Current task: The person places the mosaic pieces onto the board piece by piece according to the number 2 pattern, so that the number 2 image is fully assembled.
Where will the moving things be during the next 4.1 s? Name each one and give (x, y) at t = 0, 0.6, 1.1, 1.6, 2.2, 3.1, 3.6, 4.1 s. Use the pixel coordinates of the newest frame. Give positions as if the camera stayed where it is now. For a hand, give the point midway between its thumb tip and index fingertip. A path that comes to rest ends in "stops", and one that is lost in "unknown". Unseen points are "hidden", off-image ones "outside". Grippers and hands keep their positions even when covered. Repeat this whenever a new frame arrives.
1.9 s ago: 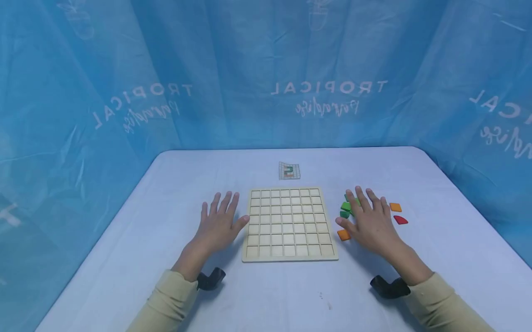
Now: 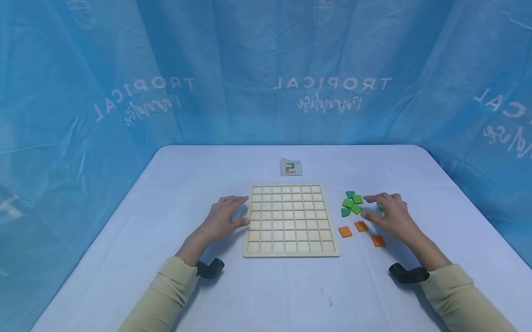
orange square tile: (361, 226) (361, 226) (361, 227) (361, 226) (361, 226) (339, 211) (318, 204) (301, 198)
right hand: (356, 207) (353, 221) (352, 226) (354, 226) (353, 225) (331, 212) (312, 204) (295, 199)

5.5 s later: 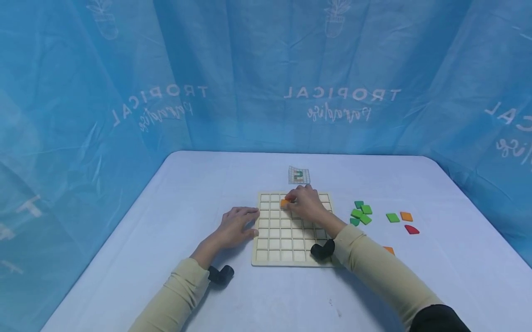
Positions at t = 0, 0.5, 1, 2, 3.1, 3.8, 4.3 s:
right hand: (279, 202) (279, 203) (278, 204) (324, 200) (381, 213) (386, 217) (386, 217)

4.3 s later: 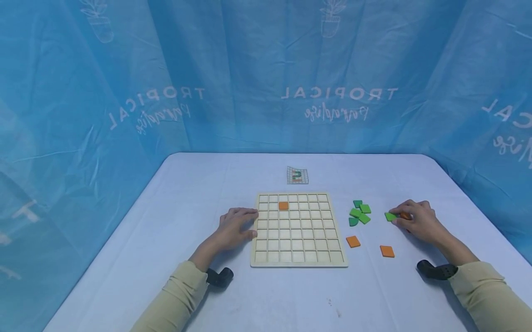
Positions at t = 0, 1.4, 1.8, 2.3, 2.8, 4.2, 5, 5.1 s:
light green square tile: (391, 217) (326, 203) (311, 202) (299, 202) (293, 205) stops
right hand: (385, 216) (320, 203) (305, 202) (293, 202) (288, 204) (292, 202) (335, 197) (337, 199)

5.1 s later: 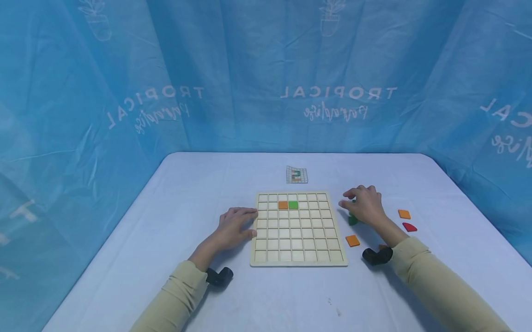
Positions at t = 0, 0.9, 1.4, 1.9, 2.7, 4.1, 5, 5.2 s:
dark green quarter-circle tile: (352, 220) (352, 220) (351, 219) (350, 219) (340, 211) (304, 200) (303, 204) (302, 205)
right hand: (336, 199) (351, 225) (345, 221) (346, 220) (334, 213) (299, 200) (296, 204) (295, 204)

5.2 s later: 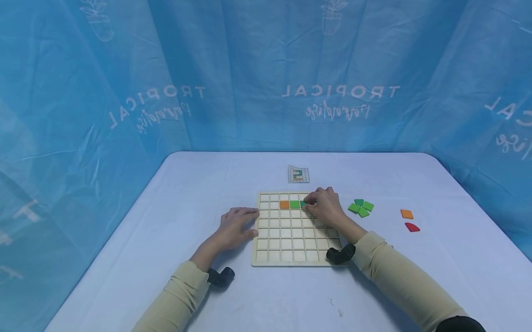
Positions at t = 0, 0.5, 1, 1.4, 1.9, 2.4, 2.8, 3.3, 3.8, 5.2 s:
light green square tile: (368, 206) (368, 206) (368, 206) (368, 206) (368, 206) (368, 206) (368, 206) (363, 202) (338, 204) (309, 212)
right hand: (297, 204) (300, 201) (329, 199) (351, 202) (365, 205) (365, 207) (365, 207) (360, 204) (335, 206) (304, 211)

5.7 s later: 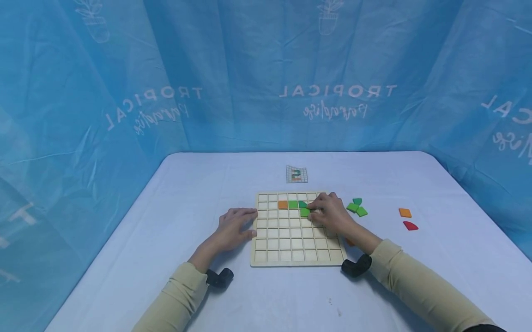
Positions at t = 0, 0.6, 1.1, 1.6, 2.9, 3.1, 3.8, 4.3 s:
dark green quarter-circle tile: (357, 201) (357, 201) (357, 201) (357, 201) (358, 203) (357, 200) (329, 209) (309, 218)
right hand: (300, 211) (302, 209) (329, 199) (355, 197) (351, 201) (349, 200) (321, 209) (302, 218)

